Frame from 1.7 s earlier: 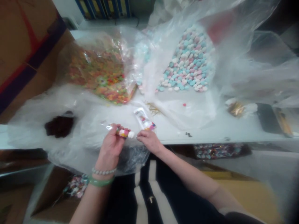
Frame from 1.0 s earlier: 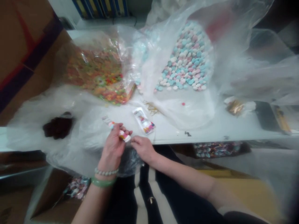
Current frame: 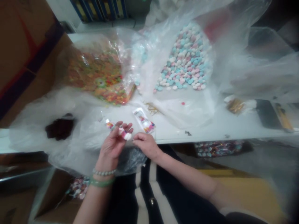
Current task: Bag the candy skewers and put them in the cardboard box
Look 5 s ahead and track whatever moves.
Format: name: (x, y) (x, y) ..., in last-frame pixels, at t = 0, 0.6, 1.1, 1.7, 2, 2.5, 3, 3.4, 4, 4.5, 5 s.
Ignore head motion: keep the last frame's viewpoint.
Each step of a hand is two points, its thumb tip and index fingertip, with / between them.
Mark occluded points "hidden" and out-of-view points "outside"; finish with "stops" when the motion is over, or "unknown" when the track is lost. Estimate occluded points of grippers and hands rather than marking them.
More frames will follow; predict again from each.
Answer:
candy skewer in clear printed wrapper: (121, 131) (121, 132) (124, 130) (121, 129) (123, 129) (123, 127) (126, 124) (124, 130) (122, 128) (127, 124) (126, 129)
left hand: (120, 124)/(120, 124) (114, 121)/(119, 125) (120, 123)/(125, 125) (115, 120)/(121, 122) (120, 121)/(124, 127) (122, 123)/(129, 125) (132, 126)/(136, 127) (118, 124)/(123, 123) (118, 120)/(121, 123) (135, 129)/(134, 129) (139, 137)/(136, 139)
right hand: (133, 142)/(135, 144) (133, 142)/(135, 143) (136, 139)/(138, 139) (133, 138)/(135, 139) (133, 139)/(134, 138) (134, 137)/(135, 140) (136, 135)/(136, 138) (133, 135)/(135, 142) (135, 138)/(136, 141) (136, 135)/(137, 138) (139, 136)/(137, 128)

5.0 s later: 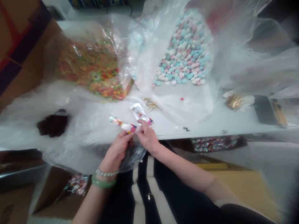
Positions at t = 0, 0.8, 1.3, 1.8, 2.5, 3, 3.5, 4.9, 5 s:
candy skewer in clear printed wrapper: (123, 125) (116, 125) (115, 126) (110, 128) (111, 129) (105, 137) (97, 146) (124, 116) (124, 116)
left hand: (137, 134)/(133, 135) (126, 132)/(126, 133) (127, 134)/(124, 135) (123, 129)/(123, 127) (117, 127)/(120, 130) unknown
right hand: (137, 132)/(134, 124) (129, 138)/(126, 126) (129, 135)/(125, 134) (122, 137)/(122, 138) (122, 137)/(120, 135) unknown

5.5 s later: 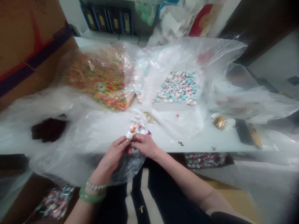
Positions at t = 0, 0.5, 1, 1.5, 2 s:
candy skewer in clear printed wrapper: (132, 132) (123, 132) (129, 131) (134, 133) (131, 132)
gold twist tie: (143, 130) (128, 144) (126, 140) stops
left hand: (132, 140)/(131, 145) (126, 139)/(125, 143) (130, 140)/(127, 145) (133, 141)/(132, 146) (132, 139)/(130, 145)
right hand: (132, 146)/(130, 146) (133, 145)/(132, 146) (131, 143)/(128, 144) (133, 144)/(126, 142) (133, 141)/(136, 142)

